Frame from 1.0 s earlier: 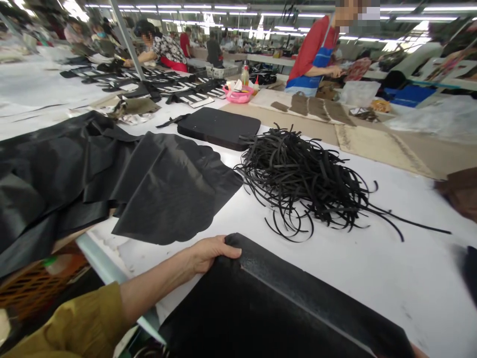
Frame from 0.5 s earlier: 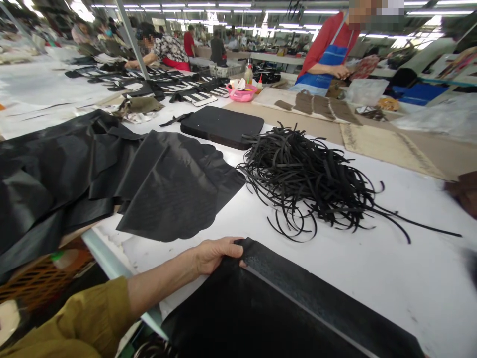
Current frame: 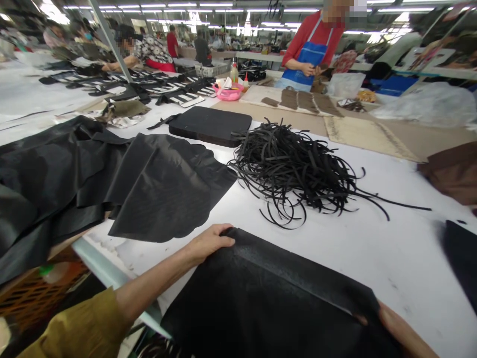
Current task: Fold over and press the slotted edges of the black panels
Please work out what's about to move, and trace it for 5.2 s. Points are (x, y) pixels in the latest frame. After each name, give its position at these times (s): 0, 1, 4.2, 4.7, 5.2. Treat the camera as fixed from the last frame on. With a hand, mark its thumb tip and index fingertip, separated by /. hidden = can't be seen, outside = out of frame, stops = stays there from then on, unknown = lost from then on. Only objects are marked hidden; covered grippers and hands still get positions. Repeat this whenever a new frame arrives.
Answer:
black slotted panel with fabric lining: (272, 306) (266, 326) (368, 318) (368, 318) (270, 320)
left hand: (236, 245)/(239, 241) (205, 259)/(232, 253) unknown

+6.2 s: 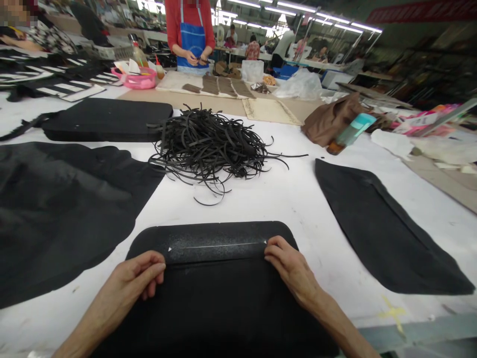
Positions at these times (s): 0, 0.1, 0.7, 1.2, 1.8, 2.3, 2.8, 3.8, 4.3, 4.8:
black slotted panel with fabric lining: (216, 296) (216, 297) (220, 295) (217, 294) (223, 289) (224, 288) (225, 289) (216, 292) (215, 296) (215, 292)
left hand: (168, 263)/(164, 272) (166, 262)/(166, 269) (173, 257)/(165, 265) (173, 254)/(166, 261) (166, 255)/(165, 259) (164, 254)/(164, 260) (165, 255)/(164, 260) (158, 279)/(191, 253) (172, 272)/(208, 251) (171, 268)/(209, 250)
right hand: (271, 254)/(267, 260) (273, 253)/(272, 260) (275, 248)/(276, 255) (271, 245)/(273, 253) (268, 245)/(273, 254) (266, 245)/(272, 253) (267, 244)/(272, 255) (271, 244)/(273, 252) (270, 244)/(273, 254) (272, 243)/(276, 248)

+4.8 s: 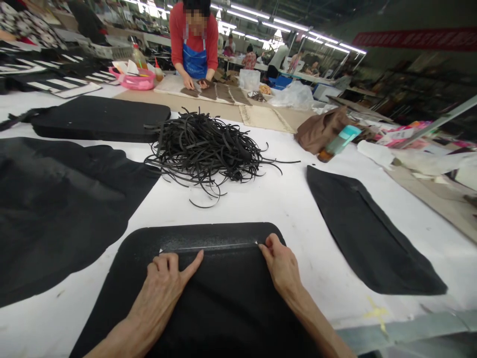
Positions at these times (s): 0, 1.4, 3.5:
black slotted panel with fabric lining: (207, 296) (218, 271) (186, 260)
left hand: (164, 271)/(203, 252) (192, 275)/(207, 253) (124, 227)/(129, 224)
right hand: (265, 246)/(269, 251) (245, 264)/(230, 256) unknown

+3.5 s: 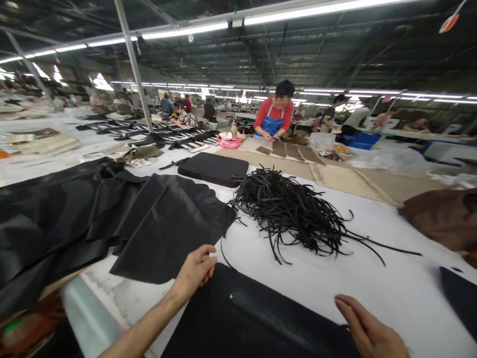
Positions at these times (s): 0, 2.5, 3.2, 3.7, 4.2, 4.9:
black slotted panel with fabric lining: (257, 326) (192, 306) (192, 306) (192, 306) hidden hidden
left hand: (218, 258)/(217, 256) outside outside outside outside outside

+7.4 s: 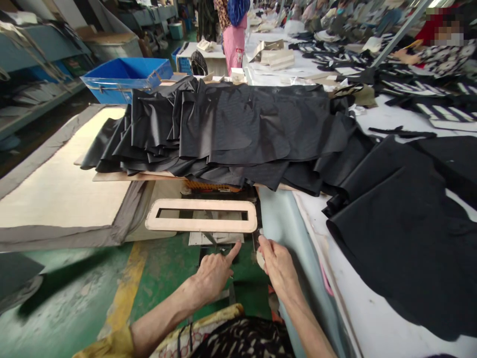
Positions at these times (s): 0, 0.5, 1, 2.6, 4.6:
left hand: (228, 269)/(230, 245) (194, 264)/(209, 237) (200, 252)/(201, 233) (225, 341)/(234, 289) (189, 234)/(192, 227)
right hand: (262, 235)/(260, 255) (259, 244)/(260, 264) (259, 256)/(262, 275) (255, 278)/(255, 291) (260, 298)/(261, 330)

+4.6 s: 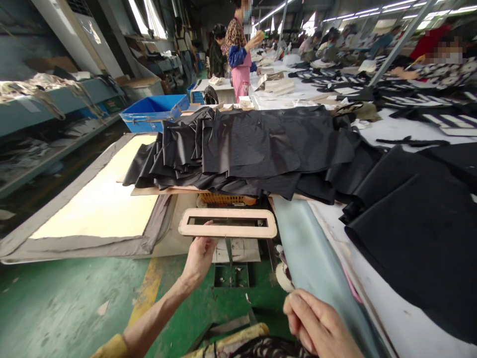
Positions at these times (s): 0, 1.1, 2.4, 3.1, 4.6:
left hand: (215, 241)/(216, 235) (209, 309)/(221, 277) unknown
right hand: (289, 290)/(292, 325) (289, 320)/(280, 308) unknown

